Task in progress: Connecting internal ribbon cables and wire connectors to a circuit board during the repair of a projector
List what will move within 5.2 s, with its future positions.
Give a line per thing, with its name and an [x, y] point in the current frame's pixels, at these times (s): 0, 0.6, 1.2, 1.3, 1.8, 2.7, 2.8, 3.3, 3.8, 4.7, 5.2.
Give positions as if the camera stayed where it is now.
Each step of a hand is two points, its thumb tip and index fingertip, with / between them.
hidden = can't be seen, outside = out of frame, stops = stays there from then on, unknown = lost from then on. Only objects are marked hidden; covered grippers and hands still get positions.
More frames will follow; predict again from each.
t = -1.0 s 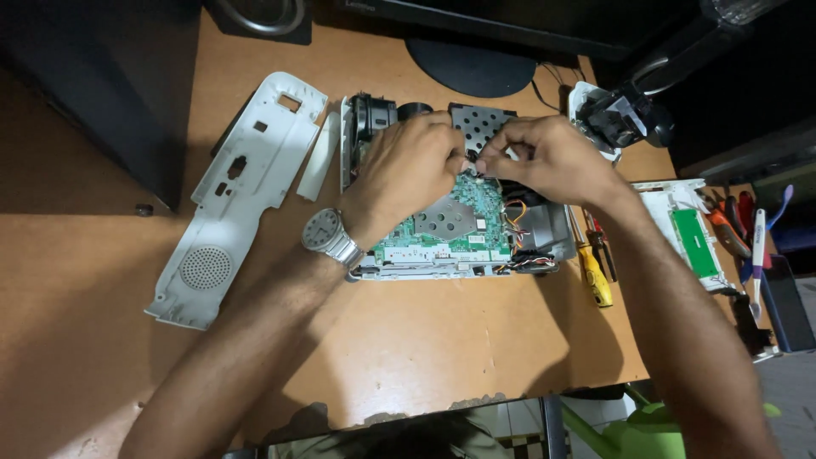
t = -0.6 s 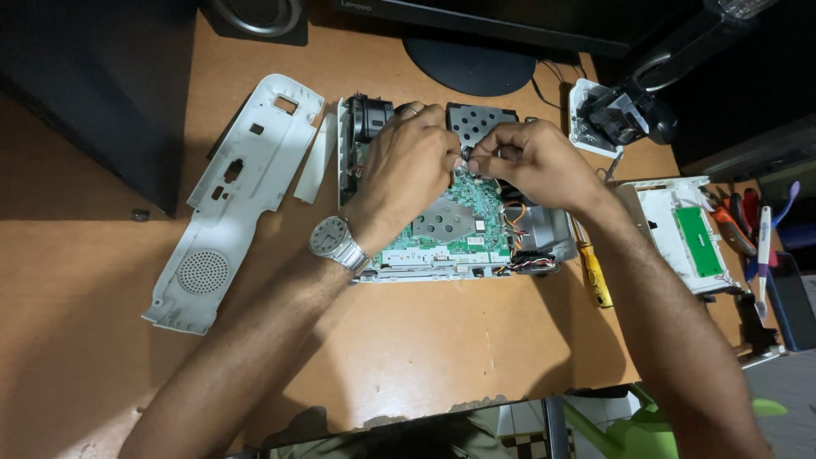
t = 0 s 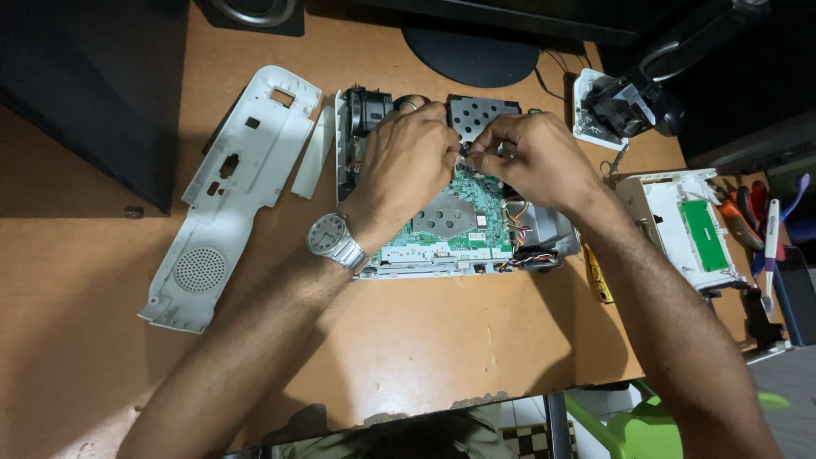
orange and yellow wire bundle with white connector: hidden hidden [384, 153] [384, 153] [372, 158] [355, 136] [356, 136] [359, 138] [362, 142] [367, 149] [360, 144]
left hand: [453, 154]/[449, 160] [438, 145]/[448, 161] [433, 68]/[431, 80] [407, 54]/[409, 61] [340, 165]/[363, 159] [342, 138]/[356, 115] [345, 142]/[359, 117] [338, 133]/[358, 121] [350, 135]/[362, 136] [352, 136]/[361, 144] [353, 148]/[360, 137]
right hand: [474, 163]/[474, 153] [472, 164]/[472, 161] [491, 137]/[491, 143] [480, 135]/[476, 144] [397, 163]/[391, 150] [373, 141]/[381, 149] [375, 140]/[383, 146] [380, 139]/[392, 148] [377, 146]/[388, 149] [383, 156]/[389, 159] [374, 152]/[383, 163]

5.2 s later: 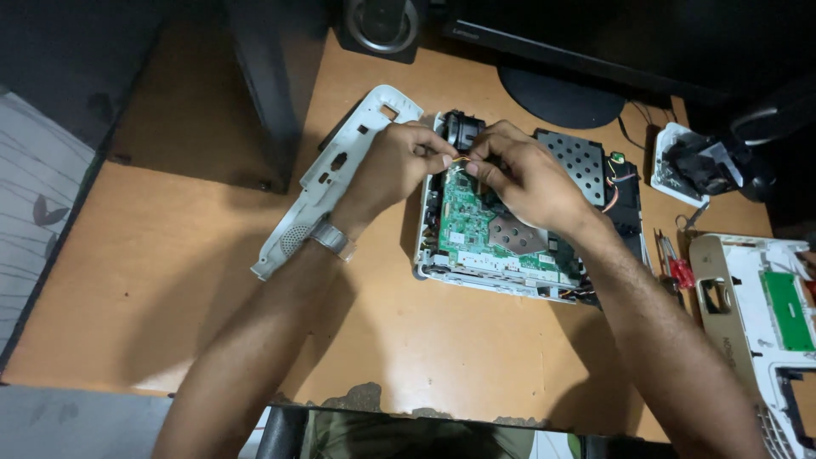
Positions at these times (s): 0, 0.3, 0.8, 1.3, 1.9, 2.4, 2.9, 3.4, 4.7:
orange and yellow wire bundle with white connector: [462, 159] [456, 156] [458, 156] [458, 155] [460, 157] [458, 160] [459, 165] [452, 170] [446, 169]
left hand: [449, 163]/[456, 154] [448, 160]/[457, 152] [453, 163]/[458, 153] [452, 161]/[456, 152] [453, 164]/[456, 154] [442, 165]/[448, 157] [439, 171]/[446, 172] [446, 178]/[451, 173] [447, 170]/[448, 166]
right hand: [470, 168]/[476, 179] [469, 163]/[474, 175] [466, 159]/[472, 169] [466, 160]/[473, 172] [466, 165]/[469, 175] [465, 170]/[466, 168] [464, 180]/[463, 151] [457, 173]/[460, 169] [457, 174]/[461, 171]

